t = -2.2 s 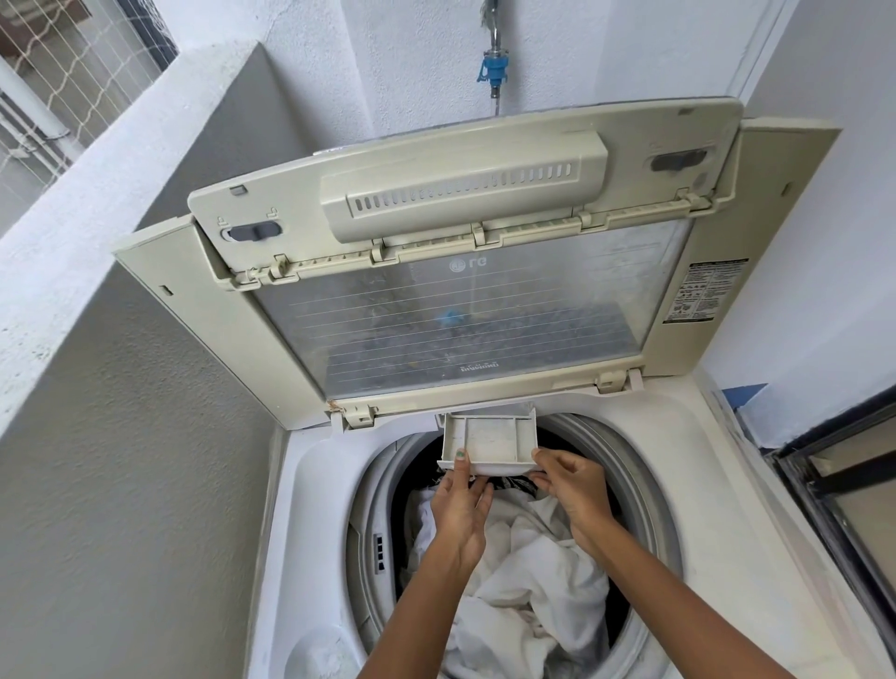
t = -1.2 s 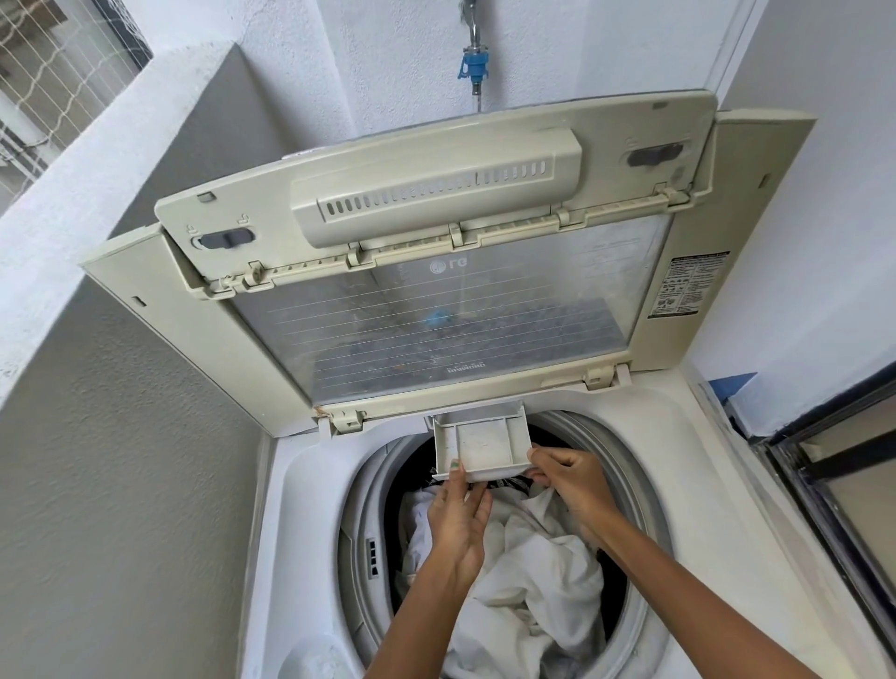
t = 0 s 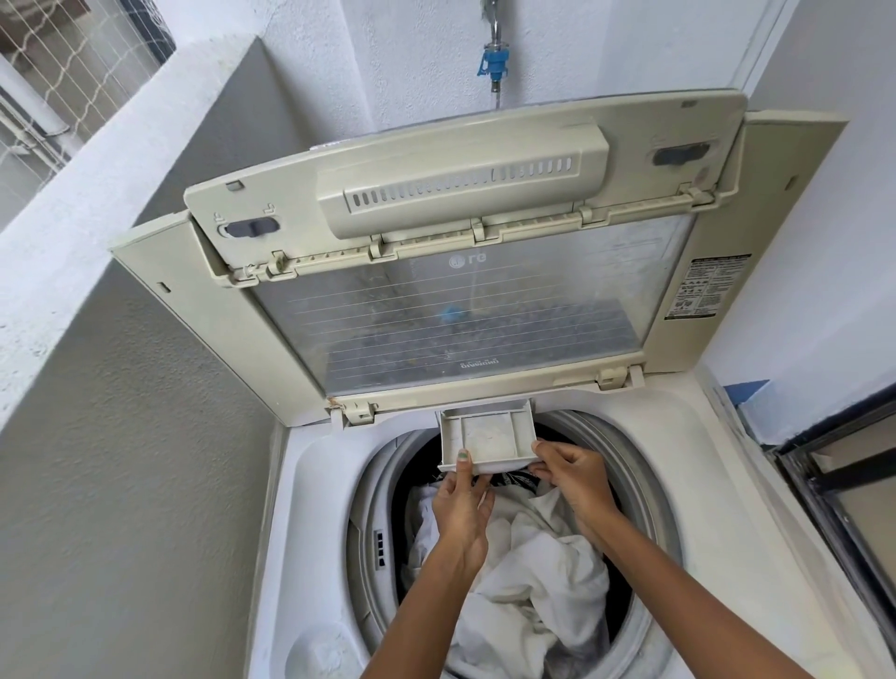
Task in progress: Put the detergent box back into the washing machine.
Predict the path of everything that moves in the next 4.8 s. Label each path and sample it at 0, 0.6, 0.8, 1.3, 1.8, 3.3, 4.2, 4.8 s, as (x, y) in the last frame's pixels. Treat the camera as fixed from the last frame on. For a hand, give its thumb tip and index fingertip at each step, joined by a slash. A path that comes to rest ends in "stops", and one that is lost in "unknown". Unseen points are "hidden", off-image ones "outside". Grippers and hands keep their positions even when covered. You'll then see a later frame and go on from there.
left hand: (470, 456)/(480, 460) (472, 454)/(480, 462) (471, 453)/(479, 462) (478, 460)/(486, 466) (474, 461)/(483, 465) (466, 454)/(475, 454) (461, 446)/(471, 444) (468, 457)/(476, 455)

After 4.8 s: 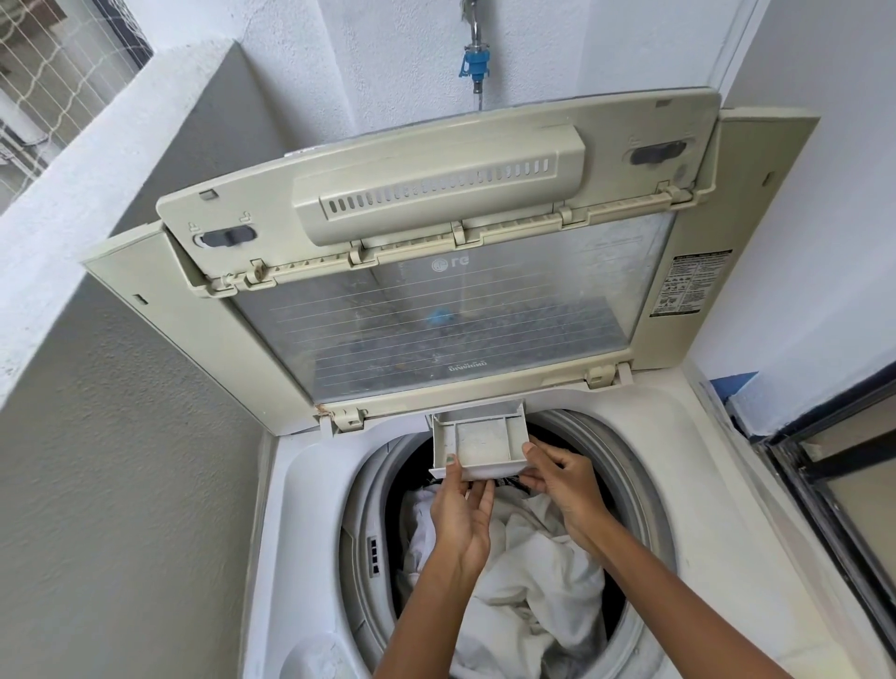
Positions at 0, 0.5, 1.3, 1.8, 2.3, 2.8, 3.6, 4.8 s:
left hand: (460, 460)/(468, 458) (459, 461)/(469, 457) (461, 457)/(469, 461) (444, 451)/(458, 454) (438, 434)/(453, 446) (435, 431)/(452, 449) stops
right hand: (523, 448)/(519, 437) (523, 443)/(516, 439) (521, 441)/(512, 442) (521, 440)/(513, 445) (521, 423)/(515, 444) (522, 421)/(528, 447) stops

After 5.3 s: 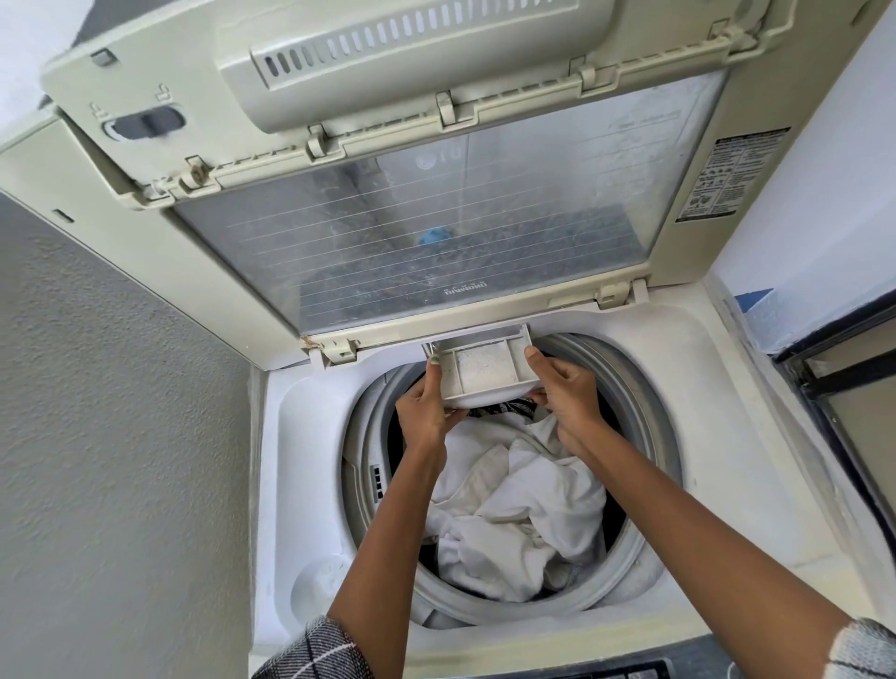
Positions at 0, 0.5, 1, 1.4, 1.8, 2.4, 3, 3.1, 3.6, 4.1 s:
left hand: (438, 355)/(455, 379) (442, 358)/(455, 376) (438, 357)/(454, 378) (430, 365)/(450, 372) (433, 359)/(452, 366) (436, 352)/(451, 368) (439, 353)/(449, 369) (438, 354)/(449, 370) (445, 357)/(455, 372) (442, 347)/(448, 361)
right hand: (526, 350)/(524, 370) (527, 351)/(525, 368) (525, 350)/(525, 369) (523, 363)/(517, 363) (523, 355)/(519, 354) (521, 324)/(527, 332) (523, 343)/(532, 359) (522, 345)/(531, 360) (524, 344)/(528, 351) (523, 344)/(527, 351)

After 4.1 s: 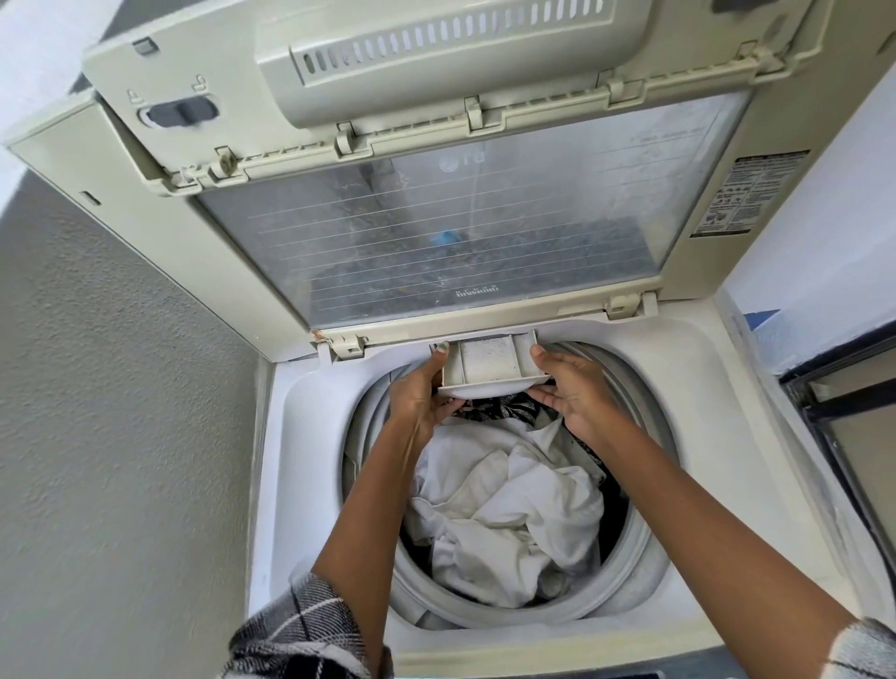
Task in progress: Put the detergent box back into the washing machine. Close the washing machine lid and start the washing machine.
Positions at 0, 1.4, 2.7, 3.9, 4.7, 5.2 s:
left hand: (449, 349)/(454, 363) (464, 370)/(432, 357) (465, 370)/(421, 348) (473, 365)/(445, 338) (453, 158)/(385, 46) (470, 63)/outside
right hand: (530, 350)/(534, 358) (514, 353)/(558, 344) (515, 355)/(552, 329) (533, 355)/(547, 331) (584, 148)/(590, 100) (530, 38)/outside

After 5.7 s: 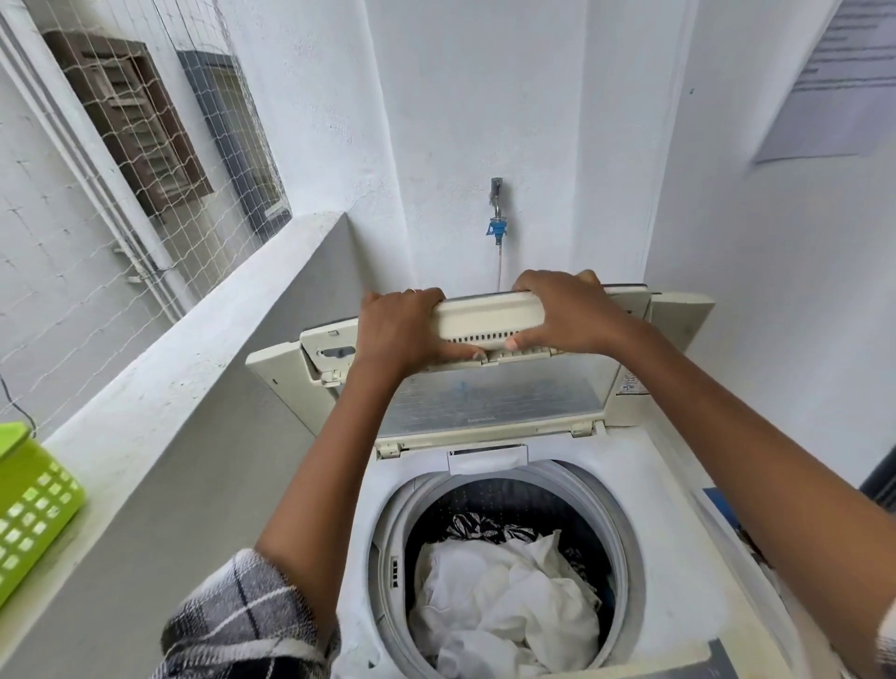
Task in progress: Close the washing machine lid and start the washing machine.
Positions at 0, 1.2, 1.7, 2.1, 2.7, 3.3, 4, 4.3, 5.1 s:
folding washing machine lid with window: (483, 371) (497, 532) stops
left hand: (485, 353)/(435, 315) outside/(488, 646) outside/(512, 660) outside/(510, 658) outside outside outside outside outside
right hand: (499, 342)/(510, 292) outside/(563, 672) outside/(555, 638) outside/(554, 622) outside outside outside outside outside

